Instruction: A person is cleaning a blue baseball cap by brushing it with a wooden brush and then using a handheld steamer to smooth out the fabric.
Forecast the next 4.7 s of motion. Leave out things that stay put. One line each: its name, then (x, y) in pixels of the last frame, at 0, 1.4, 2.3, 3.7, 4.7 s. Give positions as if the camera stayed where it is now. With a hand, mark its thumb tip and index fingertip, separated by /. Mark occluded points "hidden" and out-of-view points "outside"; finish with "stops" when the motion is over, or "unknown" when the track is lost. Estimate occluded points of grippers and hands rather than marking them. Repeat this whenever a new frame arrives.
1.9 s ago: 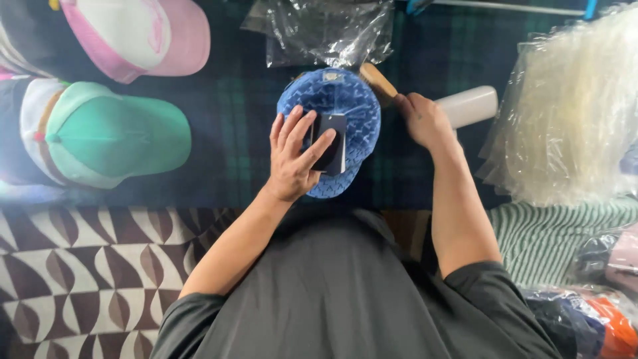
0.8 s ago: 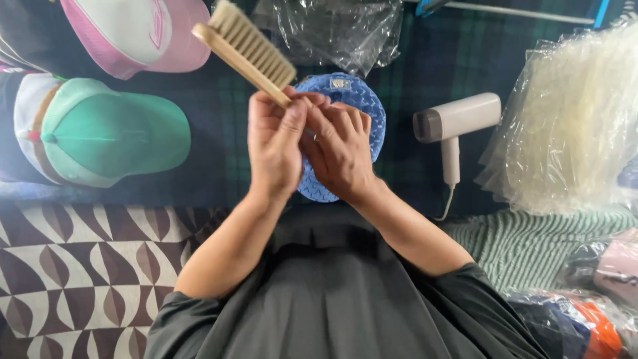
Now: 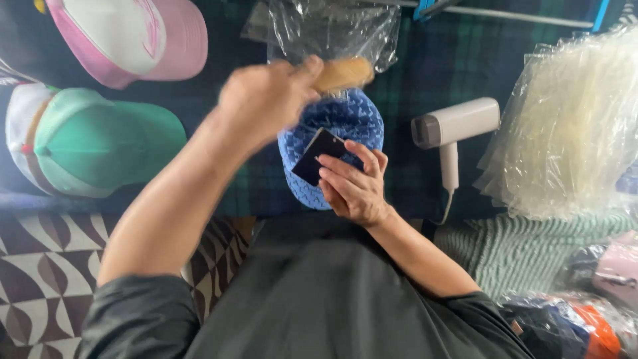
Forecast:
wooden brush: (337, 76) (382, 95) (281, 130) (294, 136) (258, 143)
left hand: (315, 97)/(315, 56) (362, 101)/(359, 85) (275, 157)/(260, 133) (286, 169)/(269, 144) (261, 172)/(243, 151)
right hand: (323, 181)/(319, 175) (332, 176)/(329, 173) (374, 161)/(374, 132) (364, 150)/(365, 127) (370, 129)/(374, 104)

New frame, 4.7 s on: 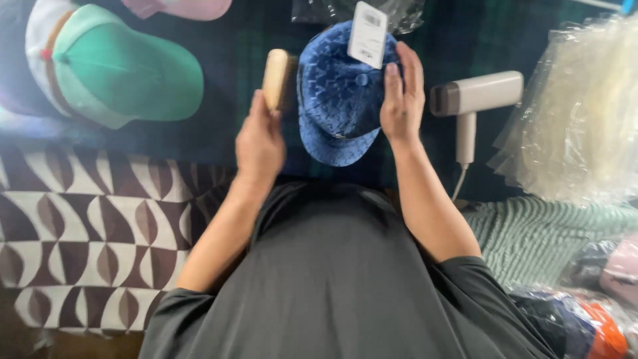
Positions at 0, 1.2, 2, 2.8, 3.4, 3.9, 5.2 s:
blue patterned baseball cap: (349, 90) (346, 101) (347, 98) (346, 99) (349, 97) (349, 90) (356, 79)
wooden brush: (276, 85) (360, 111) (317, 165) (398, 152) (364, 167) (327, 157) (423, 126)
left hand: (276, 115)/(260, 92) (283, 135)/(284, 124) (270, 119)/(308, 123) (296, 126)/(300, 127) (299, 124)/(303, 125) (296, 125)/(300, 126) (290, 86)/(286, 66)
right hand: (394, 69)/(398, 47) (365, 148)/(377, 129) (334, 185)/(342, 178) (406, 167)/(418, 170) (378, 180)/(389, 176) (351, 172)/(367, 163) (425, 152)/(417, 160)

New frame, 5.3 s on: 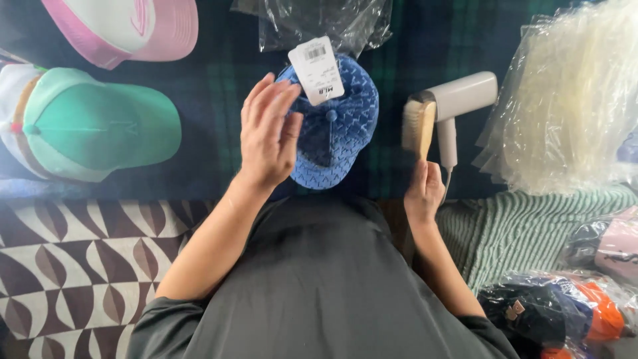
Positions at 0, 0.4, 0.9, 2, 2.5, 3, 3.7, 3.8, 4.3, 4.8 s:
blue patterned baseball cap: (328, 120) (330, 114) (334, 110) (326, 107) (326, 97) (334, 94) (327, 112) (329, 117) (325, 128) (324, 129)
wooden brush: (423, 134) (399, 68) (375, 70) (426, 76) (369, 78) (386, 71) (404, 117) (405, 120) (387, 126) hidden
left hand: (297, 111)/(296, 86) (303, 89)/(304, 65) (291, 97)/(297, 74) (327, 155)/(353, 129) (333, 163)/(344, 144) (330, 132)/(335, 95) (309, 131)/(307, 91) (299, 140)/(288, 94) (287, 104)/(293, 89) (272, 110)/(271, 86)
right hand: (427, 163)/(417, 172) (419, 101)/(428, 119) (389, 90)/(374, 111) (439, 109)/(439, 107) (396, 105)/(401, 104) (411, 92)/(403, 105) (410, 142)/(404, 150) (402, 146)/(410, 149) (385, 155)/(390, 144) (375, 112)/(378, 81)

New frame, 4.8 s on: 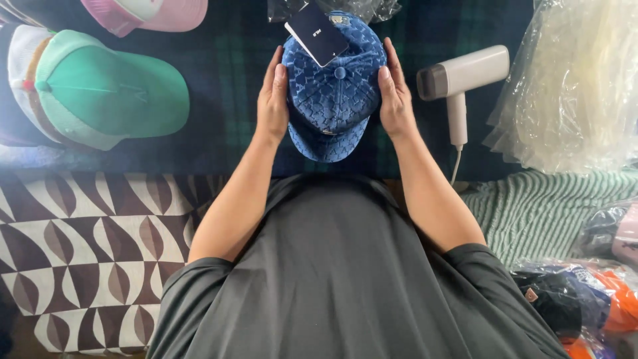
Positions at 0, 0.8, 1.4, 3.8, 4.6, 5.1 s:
white handheld steamer: (463, 73) (463, 73) (463, 73) (49, 100) (261, 28) (245, 31)
left hand: (280, 68)/(279, 49) (289, 30)/(301, 36) (289, 29)/(301, 28) (109, 103)/(111, 112) (257, 46)/outside (234, 36)/outside
right hand: (383, 70)/(387, 42) (388, 37)/(369, 26) (393, 35)/(368, 29) (295, 57)/(278, 26) (361, 9)/outside (380, 42)/(367, 38)

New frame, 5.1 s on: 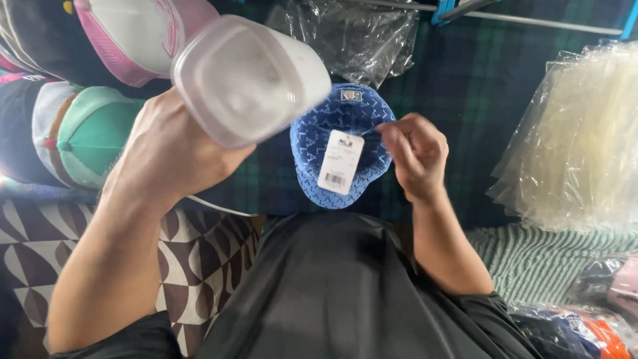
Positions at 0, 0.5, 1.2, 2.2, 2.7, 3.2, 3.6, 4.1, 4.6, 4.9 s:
blue patterned baseball cap: (340, 145) (338, 161) (340, 155) (339, 155) (341, 142) stops
white handheld steamer: (254, 82) (358, 111) (376, 97) (397, 93) (272, 94) (339, 39) (255, 74) (255, 67) (259, 67) (252, 95)
left hand: (245, 134)/(227, 100) (326, 125)/(311, 99) (331, 120)/(317, 101) (348, 118)/(332, 106) (255, 141)/(242, 130) (297, 77)/(295, 62) (233, 102)/(232, 101) (236, 95)/(233, 96) (257, 100)/(242, 104) (248, 133)/(237, 117)
right hand: (385, 140)/(373, 128) (348, 157)/(405, 117) (341, 160)/(404, 115) (342, 160)/(400, 116) (345, 162)/(412, 108) (373, 135)/(381, 97) (375, 127)/(380, 97) stops

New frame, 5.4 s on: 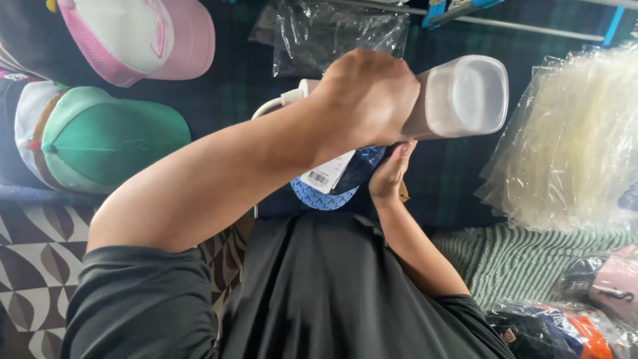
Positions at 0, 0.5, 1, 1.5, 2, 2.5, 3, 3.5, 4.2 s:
blue patterned baseball cap: (337, 165) (335, 155) (330, 147) (327, 151) (331, 149) (330, 144) (332, 142) (327, 149) (331, 150)
white handheld steamer: (449, 99) (431, 76) (244, 181) (242, 125) (244, 124) (243, 150) (238, 152) (323, 72) (252, 196)
left hand: (392, 121)/(382, 113) (364, 104)/(356, 91) (254, 190)/(231, 190) (250, 163)/(242, 152) (252, 158)/(248, 152) (250, 178)/(247, 174) (247, 176)/(244, 170) (294, 108)/(285, 86) (263, 216)/(242, 212)
right hand: (410, 146)/(413, 125) (402, 139)/(408, 111) (380, 132)/(382, 108) (378, 135)/(382, 110) (382, 132)/(385, 108) (382, 131)/(383, 107) (383, 132)/(384, 107) (382, 133)/(384, 109) (388, 138)/(386, 111)

